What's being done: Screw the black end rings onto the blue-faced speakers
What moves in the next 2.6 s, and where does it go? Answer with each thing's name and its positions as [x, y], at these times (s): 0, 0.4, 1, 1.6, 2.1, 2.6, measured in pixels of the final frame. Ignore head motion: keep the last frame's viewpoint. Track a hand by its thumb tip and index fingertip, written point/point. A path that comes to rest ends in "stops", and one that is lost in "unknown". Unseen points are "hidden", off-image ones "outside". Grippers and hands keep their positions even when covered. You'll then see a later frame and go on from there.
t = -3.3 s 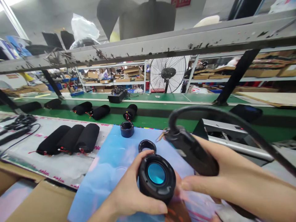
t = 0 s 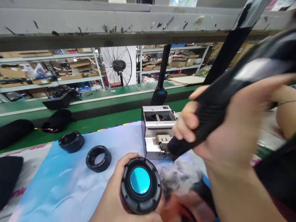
black speaker with blue face and end ring: [141, 184] [141, 187] [142, 186] [141, 190] [141, 187] [140, 186]
black corded electric screwdriver: [229, 96] [200, 85] hidden [210, 86] [194, 115] hidden
left hand: [166, 218]/[137, 157] outside/[138, 158] outside/[139, 158] outside/[139, 160] outside/[137, 158] outside/[140, 157]

